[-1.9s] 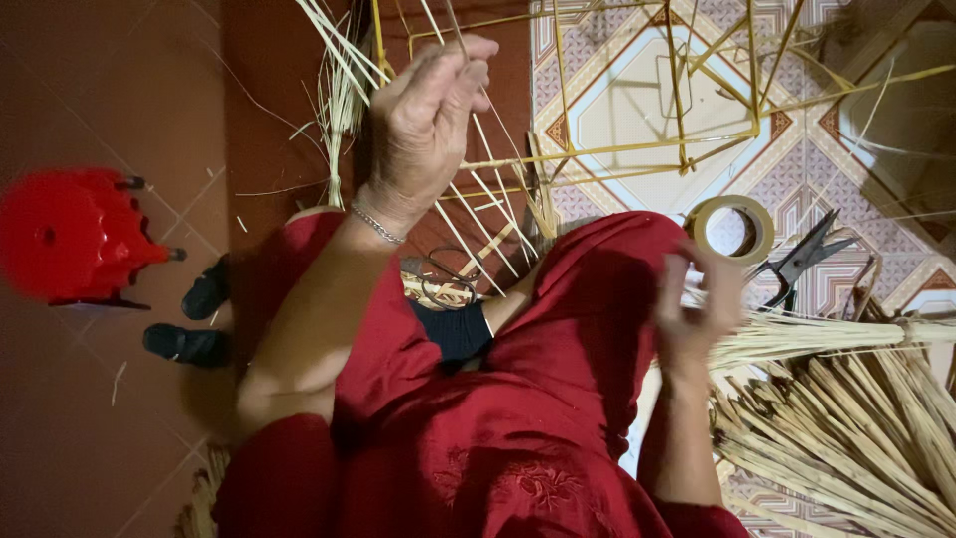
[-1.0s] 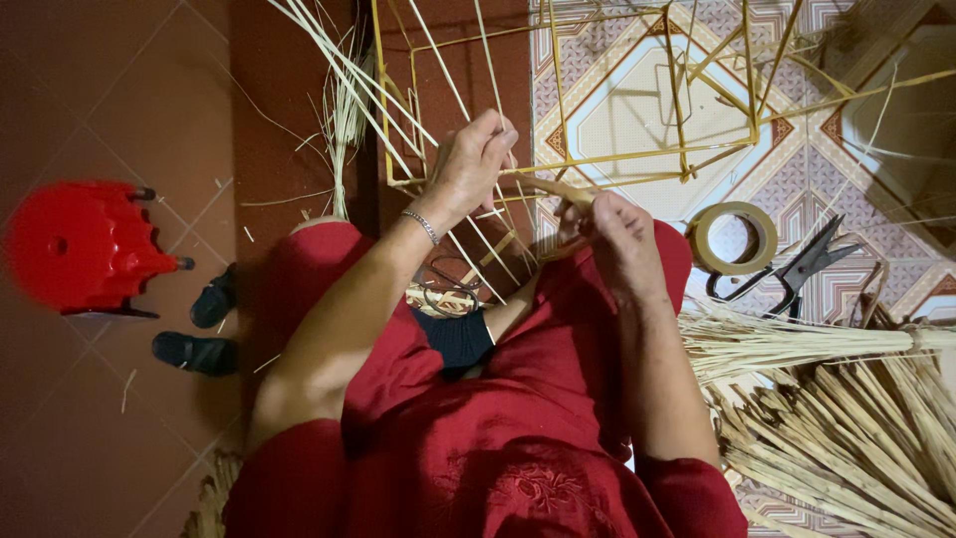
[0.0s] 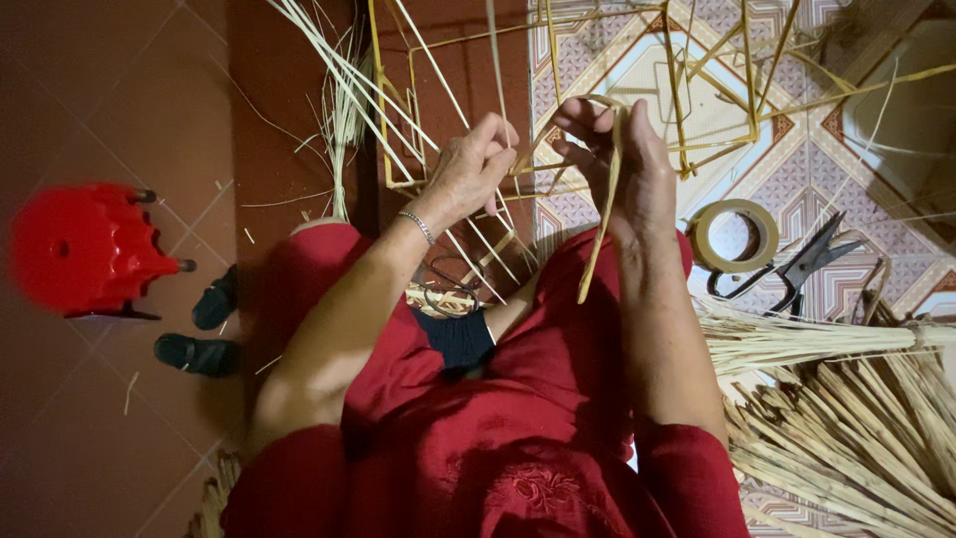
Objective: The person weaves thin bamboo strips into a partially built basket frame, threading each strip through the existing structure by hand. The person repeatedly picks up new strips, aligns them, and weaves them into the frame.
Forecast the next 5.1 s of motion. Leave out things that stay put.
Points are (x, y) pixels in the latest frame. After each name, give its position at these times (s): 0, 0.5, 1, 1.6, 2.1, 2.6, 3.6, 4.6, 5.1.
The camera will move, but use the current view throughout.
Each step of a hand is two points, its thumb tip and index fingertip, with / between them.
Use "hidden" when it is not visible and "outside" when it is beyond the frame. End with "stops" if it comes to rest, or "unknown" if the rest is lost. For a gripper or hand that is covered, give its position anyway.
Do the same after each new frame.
flat tan fiber strip: (617, 149) (587, 123) (505, 90) (549, 64) (507, 110) (515, 193) (674, 131) (526, 188) (569, 177)
thin pale bamboo strip: (496, 63) (502, 44) (507, 37) (493, 64) (505, 54) (482, 53) (509, 55) (529, 77) (512, 61)
left hand: (510, 152)/(508, 150) (523, 164)/(515, 158) (512, 172)/(507, 179) (515, 170)/(520, 166) (513, 164)/(515, 172) (516, 163)/(520, 164) (508, 174)/(515, 145) (518, 188)/(518, 184) (522, 178)/(522, 159)
right hand: (648, 104)/(604, 129) (613, 76)/(572, 99) (557, 47)/(524, 81) (532, 190)/(531, 187) (514, 202)/(530, 194) (520, 199)/(518, 204) (540, 128)/(556, 125) (528, 213)/(541, 200) (610, 174)/(589, 198)

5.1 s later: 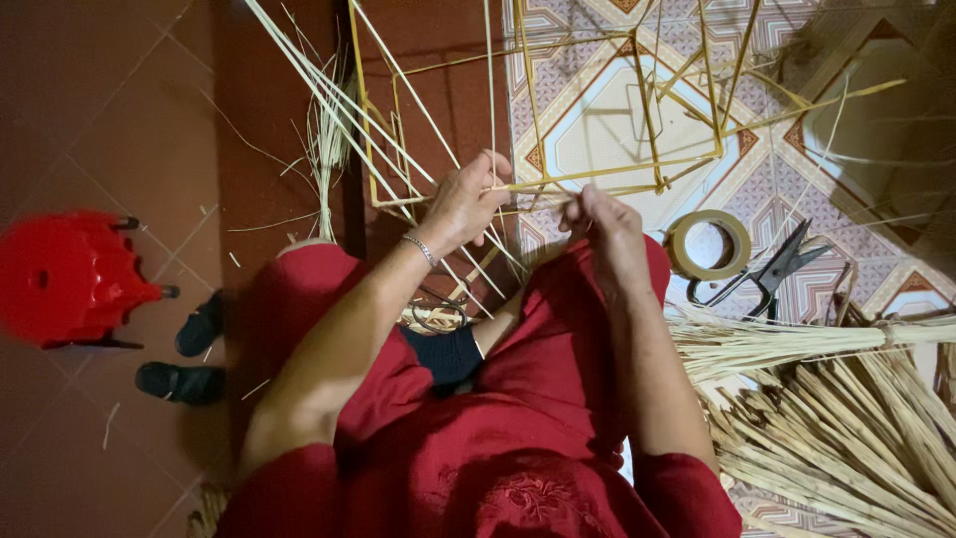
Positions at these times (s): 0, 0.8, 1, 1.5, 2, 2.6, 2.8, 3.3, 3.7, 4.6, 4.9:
flat tan fiber strip: (550, 191) (533, 151) (553, 112) (524, 125) (508, 144) (517, 198) (518, 210) (534, 215) stops
thin pale bamboo strip: (490, 82) hidden hidden hidden hidden (501, 82) (496, 84) (498, 112) stops
very thin pale bamboo strand: hidden hidden hidden hidden hidden hidden hidden hidden hidden (403, 178) (404, 143)
left hand: (505, 194)/(504, 175) (491, 194)/(500, 205) (504, 191)/(511, 201) (508, 189)/(510, 199) (512, 174)/(509, 197) (494, 179)/(497, 169) (501, 194)/(520, 180) (490, 177)/(505, 174) (484, 180)/(501, 171) (552, 308)/(548, 326) (550, 324)/(552, 325)
right hand: (589, 187)/(570, 211) (544, 70)/(500, 125) (587, 46)/(512, 110) (554, 49)/(508, 93) (559, 193)/(550, 195) (520, 214)/(522, 222) (515, 211)/(528, 215) (537, 267)/(547, 255) (677, 310)/(715, 302) (461, 387)/(464, 378) (480, 390)/(477, 382)

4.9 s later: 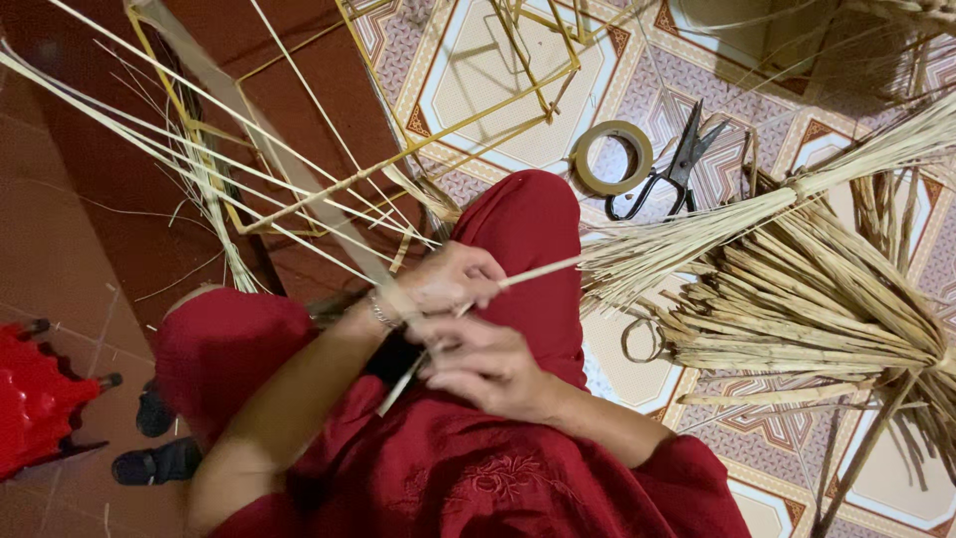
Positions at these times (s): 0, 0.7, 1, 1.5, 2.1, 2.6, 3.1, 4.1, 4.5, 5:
thin pale bamboo strip: (541, 271) (542, 181) (545, 181) (540, 263) (495, 221) (97, 187) (270, 103) (453, 237) (527, 102) (536, 90)
very thin pale bamboo strand: (276, 157) (511, 177) (513, 177) (450, 263) (444, 255) (278, 180) (130, 139) (357, 376) (295, 301) (202, 264)
left hand: (498, 285)/(502, 284) (490, 220)/(493, 215) (501, 217)/(504, 212) (468, 249)/(472, 244) (445, 309)/(445, 295) (355, 245)/(358, 232) (354, 193)/(364, 179) (343, 286)/(370, 274) (243, 219)/(272, 202) (244, 266)/(222, 240)
right hand: (436, 377)/(432, 370) (470, 302)/(459, 287) (465, 306)/(457, 304) (427, 355)/(425, 355) (414, 359)/(413, 354) (437, 295)/(430, 290) (451, 300)/(439, 290) (512, 131)/(499, 122) outside outside

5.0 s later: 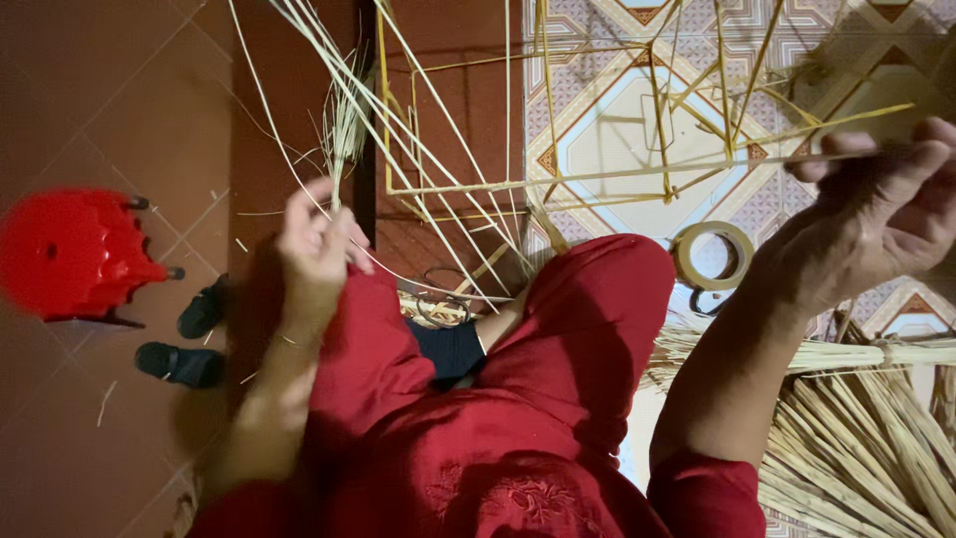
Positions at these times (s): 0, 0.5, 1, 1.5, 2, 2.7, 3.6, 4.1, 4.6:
flat tan fiber strip: (548, 227) (548, 227) (548, 227) (548, 227) (554, 213) (565, 121) (530, 211) (530, 216) (524, 207)
thin pale bamboo strip: (672, 167) (602, 104) (529, 38) (513, 88) (507, 79) (519, 95) (525, 116) (533, 146) (526, 107)
very thin pale bamboo strand: (314, 202) (372, 264) (373, 214) stops
left hand: (348, 218)/(338, 188) (375, 258)/(337, 218) (522, 167)/(527, 140) (524, 152)/(526, 157) (531, 158)/(524, 168) (526, 175)/(538, 166) (529, 179)/(530, 180) (526, 186)/(532, 188) (523, 182)/(524, 181)
right hand: (929, 153)/(903, 133) (712, 54)/(706, 43) (528, 66)/(529, 70) (560, 175)/(564, 181) (569, 225)/(563, 243) (597, 90)/(534, 113) (530, 223)/(534, 218) (530, 230)/(534, 227) (517, 224)/(523, 219)

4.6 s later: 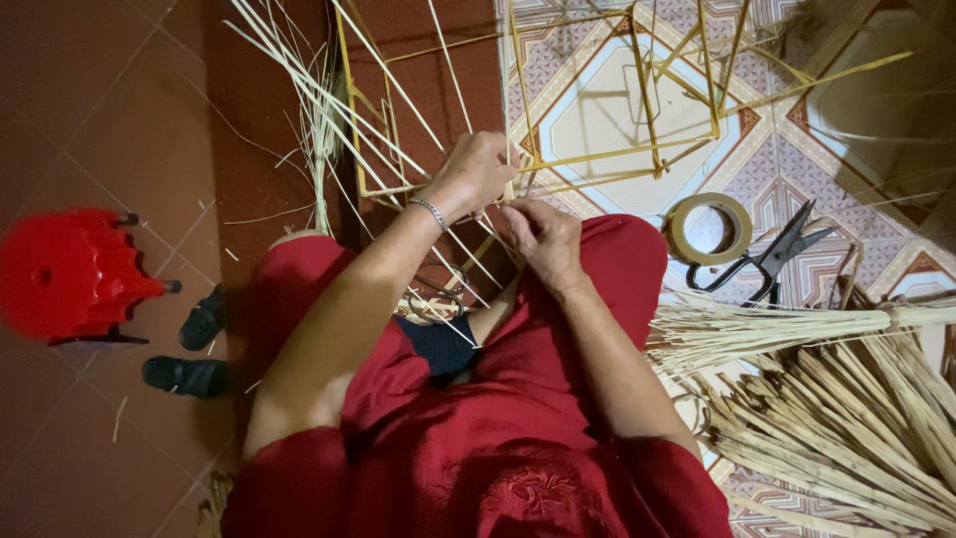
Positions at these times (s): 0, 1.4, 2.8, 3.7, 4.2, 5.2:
flat tan fiber strip: (509, 194) (521, 213) (538, 56) (535, 174) (672, 140) (560, 190)
thin pale bamboo strip: (506, 90) (711, 174) (599, 184) (495, 74) (568, 148) (504, 76)
left hand: (510, 168)/(511, 167) (507, 175)/(516, 162) (517, 173)/(528, 177) (532, 181)/(528, 156) (531, 176)/(548, 158) (537, 173)/(537, 139)
right hand: (506, 212)/(512, 206) (531, 210)/(535, 214) (561, 183)/(567, 174) (559, 184)/(566, 173) (561, 139)/(573, 131) (562, 205)/(572, 200)

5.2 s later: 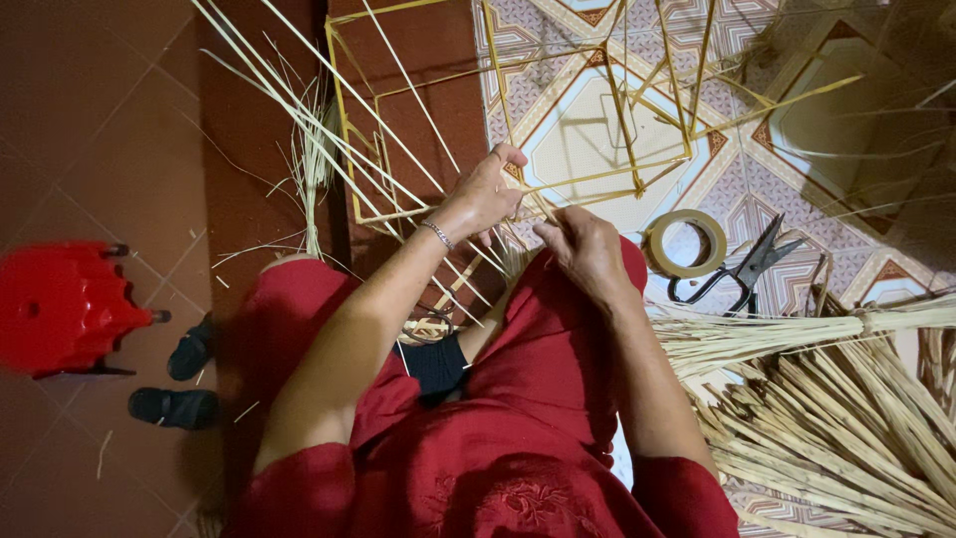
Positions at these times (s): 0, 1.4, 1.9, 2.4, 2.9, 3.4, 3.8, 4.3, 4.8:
yellow wire basket frame: (503, 102) (504, 102) (481, 104) (468, 111) (471, 105) (470, 101) (474, 110) stops
flat tan fiber strip: (544, 209) (551, 176) (530, 199) stops
thin pale bamboo strip: (487, 105) (477, 98) (432, 107) hidden hidden hidden hidden hidden hidden
thin pale bamboo strip: hidden hidden hidden hidden (724, 329) (684, 320) (592, 337) (601, 268) (544, 267)
very thin pale bamboo strand: hidden hidden hidden hidden hidden hidden (577, 345) (602, 338) (535, 334)
left hand: (522, 195)/(521, 162) (516, 206)/(534, 189) (486, 195)/(499, 193) (462, 189)/(479, 182) (469, 189)/(475, 180) (481, 195)/(493, 185) (532, 333)/(527, 331) (488, 270)/(494, 277) (455, 308)/(457, 307)
right hand: (548, 224)/(557, 220) (561, 158)/(574, 136) (660, 197)/(668, 195) (654, 325)/(657, 313) (651, 311)/(644, 307) (559, 312)/(550, 292) (442, 372)/(434, 350) (499, 324)/(494, 302) (581, 259)/(575, 256)

